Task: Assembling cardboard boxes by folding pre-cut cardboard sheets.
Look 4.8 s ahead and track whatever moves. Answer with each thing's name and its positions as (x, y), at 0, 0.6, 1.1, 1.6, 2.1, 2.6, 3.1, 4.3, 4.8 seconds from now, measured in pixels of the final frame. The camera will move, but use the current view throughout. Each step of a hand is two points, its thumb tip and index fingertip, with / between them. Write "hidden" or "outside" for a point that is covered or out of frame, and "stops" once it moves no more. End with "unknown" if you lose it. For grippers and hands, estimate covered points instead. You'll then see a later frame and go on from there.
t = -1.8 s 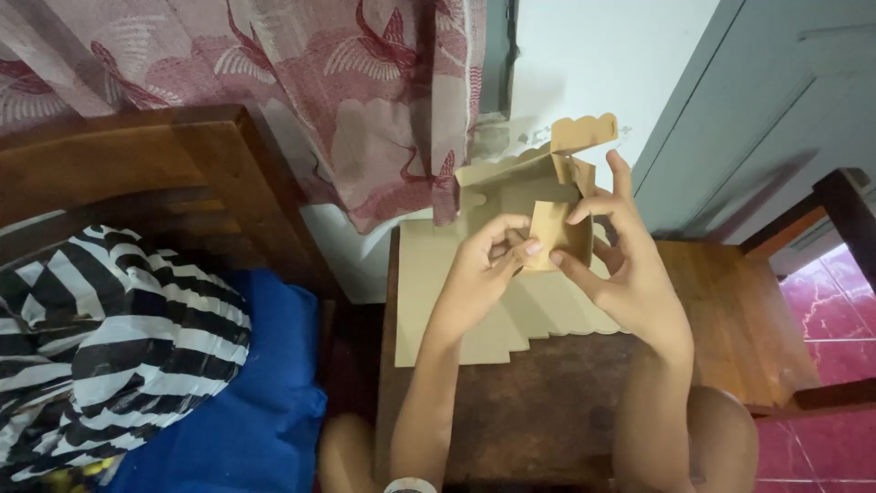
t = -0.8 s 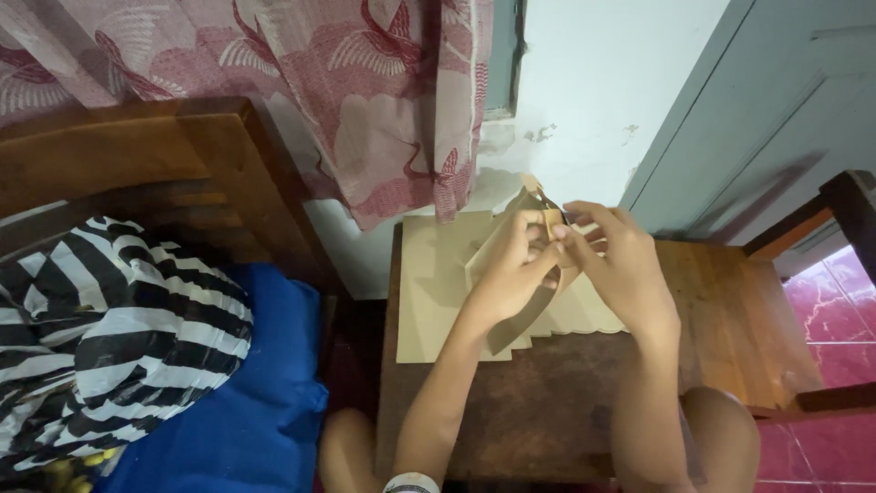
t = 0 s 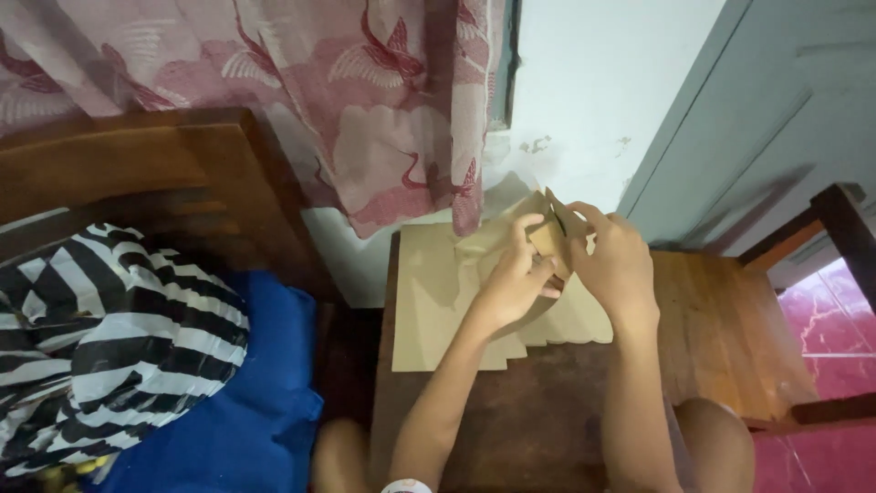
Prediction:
brown cardboard box with scalloped lid: (531, 253) (525, 281) (517, 277) (517, 221) (514, 219) (515, 217) (516, 214) (516, 201) (508, 195)
left hand: (552, 260)/(541, 222) (557, 253)/(555, 240) (536, 234)/(524, 228) (536, 226)/(511, 208) (537, 233)/(530, 217) (544, 229)/(541, 215) (547, 228)/(546, 212) (546, 227)/(531, 192) (542, 222)/(525, 191)
right hand: (578, 240)/(568, 212) (558, 232)/(559, 229) (549, 233)/(539, 229) (563, 208)/(559, 197) (563, 206)/(564, 193) (564, 205)/(567, 195) (566, 206)/(570, 191) (570, 212)/(569, 212) (564, 215)/(564, 208)

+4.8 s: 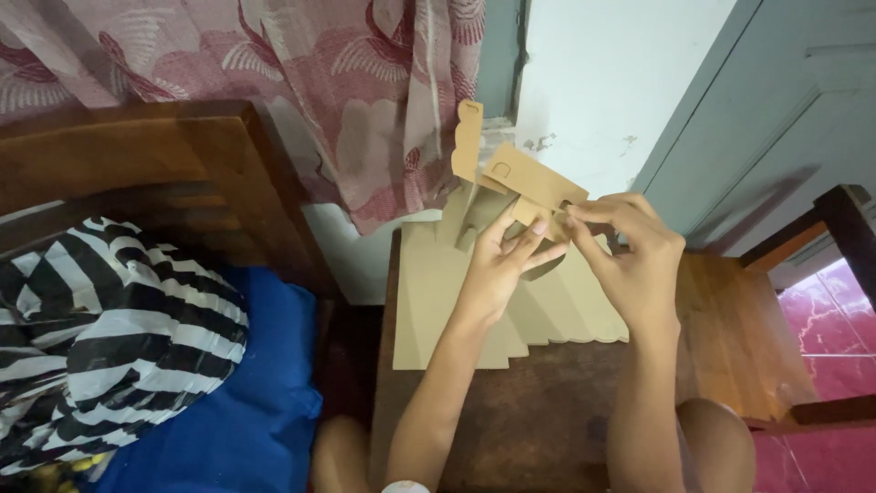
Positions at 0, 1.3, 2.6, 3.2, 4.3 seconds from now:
brown cardboard box with scalloped lid: (512, 197) (509, 208) (493, 191) (494, 191) (492, 200)
left hand: (545, 226)/(529, 193) (546, 227)/(524, 203) (551, 233)/(553, 200) (554, 232)/(558, 202) (543, 227)/(531, 192)
right hand: (569, 219)/(569, 212) (570, 222)/(575, 230) (565, 225)/(568, 217) (567, 218)/(571, 226) (552, 235)/(559, 211)

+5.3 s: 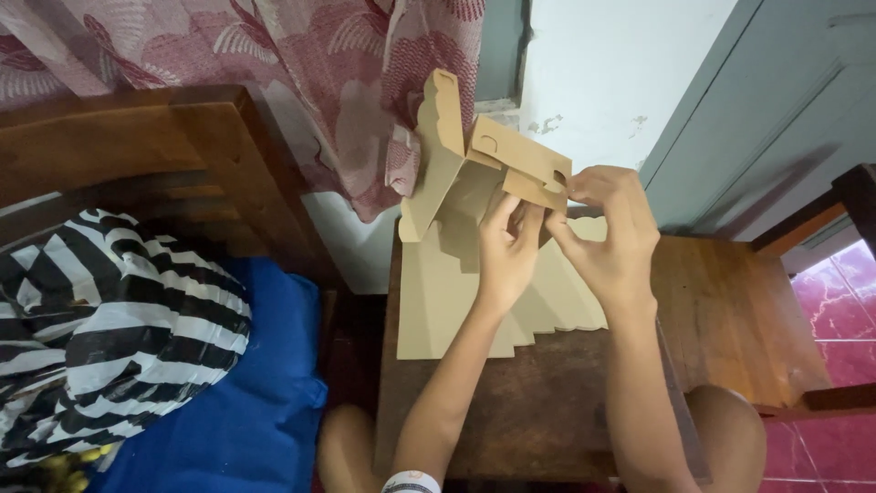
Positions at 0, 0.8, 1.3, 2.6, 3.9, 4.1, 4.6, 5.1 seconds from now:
brown cardboard box with scalloped lid: (487, 178) (490, 174) (490, 180) (492, 209) (516, 206) (538, 206) (548, 260) (541, 245)
left hand: (536, 204)/(530, 172) (541, 210)/(534, 179) (540, 212)/(517, 177) (541, 225)/(527, 180) (528, 193)/(522, 214) (524, 196)/(542, 248) (561, 272)/(560, 177) (541, 236)/(533, 165)
right hand: (569, 195)/(572, 196) (573, 193)/(570, 221) (563, 189)/(563, 207) (537, 216)/(547, 245) (548, 212)/(580, 183) (561, 200)/(588, 190) (547, 253)/(590, 199) (560, 253)/(586, 199)

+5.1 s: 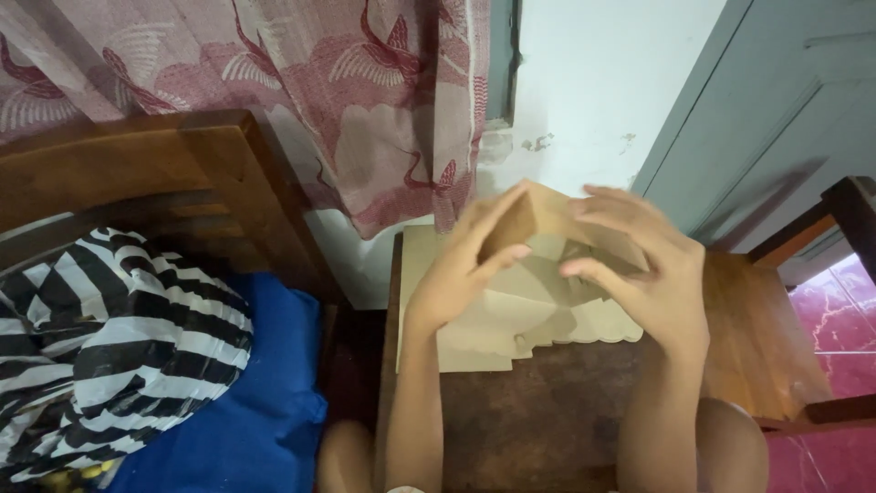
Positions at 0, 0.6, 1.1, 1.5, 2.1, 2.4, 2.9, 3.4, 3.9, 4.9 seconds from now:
brown cardboard box with scalloped lid: (534, 260) (527, 252) (534, 253) (536, 248) (522, 261) (518, 256) (515, 238) (508, 242) (505, 243) (499, 245)
left hand: (533, 251)/(525, 183) (424, 195)/(433, 178) (426, 207)/(423, 206) (512, 231)/(530, 256) (507, 221)/(507, 259) (495, 216)/(522, 236) (496, 216)/(525, 225) (516, 230)/(504, 225) (511, 227)/(495, 230) (520, 223)/(512, 225)
right hand: (552, 268)/(575, 216) (583, 233)/(620, 173) (558, 237)/(589, 173) (543, 255)/(540, 198) (504, 276)/(526, 199) (505, 277)/(528, 197) (552, 234)/(531, 201) (570, 215)/(558, 191) (572, 215)/(569, 195) (557, 210)/(555, 197)

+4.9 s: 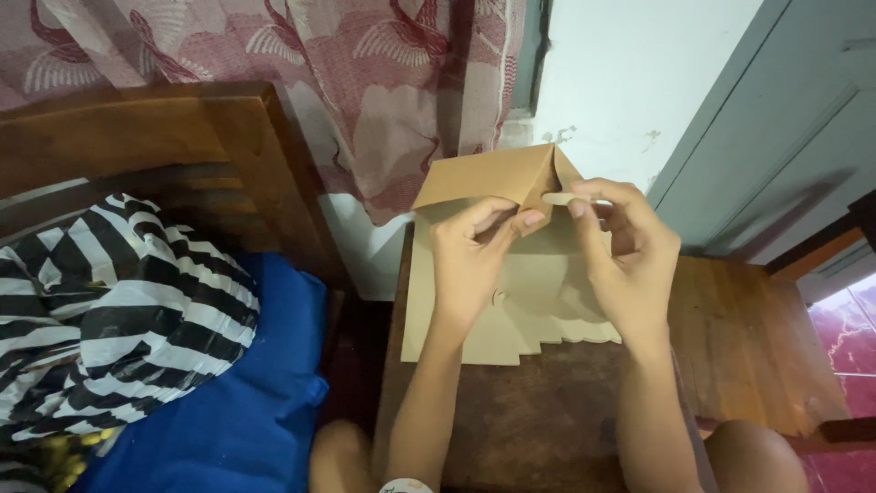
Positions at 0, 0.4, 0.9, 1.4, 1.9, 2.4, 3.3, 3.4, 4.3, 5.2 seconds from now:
brown cardboard box with scalloped lid: (513, 233) (519, 235) (526, 243) (520, 234) (537, 243) (530, 258) (531, 267) (525, 264) stops
left hand: (537, 212)/(528, 214) (523, 198)/(519, 202) (536, 205)/(531, 218) (551, 216)/(548, 217) (533, 198)/(540, 199) (529, 205)/(534, 207) (526, 242)/(531, 243) (525, 239)/(539, 234) (518, 259)/(540, 243) (536, 233)/(544, 209)
right hand: (576, 199)/(575, 185) (559, 205)/(573, 191) (561, 205)/(582, 196) (564, 200)/(593, 191) (570, 203)/(583, 184) (568, 207)/(571, 191) (528, 262)/(538, 210) (526, 262)/(534, 216) (526, 251)/(539, 216) (520, 255)/(538, 213)

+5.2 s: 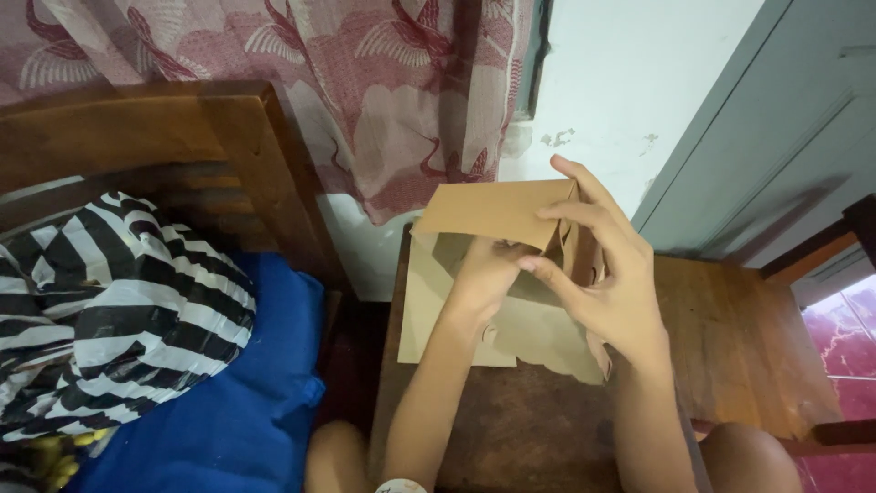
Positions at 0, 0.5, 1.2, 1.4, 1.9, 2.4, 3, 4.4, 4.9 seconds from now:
brown cardboard box with scalloped lid: (523, 260) (525, 264) (539, 251) (539, 252) (537, 255) (539, 256) (553, 313) (561, 241) (553, 201)
left hand: (537, 234)/(545, 210) (528, 221)/(542, 219) (521, 205)/(535, 226) (533, 215)/(544, 226) (525, 214)/(504, 243) (529, 213)/(515, 245) (519, 270)/(532, 192) (435, 208)/(448, 183) (435, 202)/(432, 190)
right hand: (523, 256)/(541, 214) (547, 242)/(560, 167) (516, 258)/(549, 173) (525, 249)/(550, 172) (535, 250)/(547, 180) (529, 251)/(549, 177) (533, 304)/(515, 226) (579, 231)/(571, 215) (611, 261)/(594, 232)

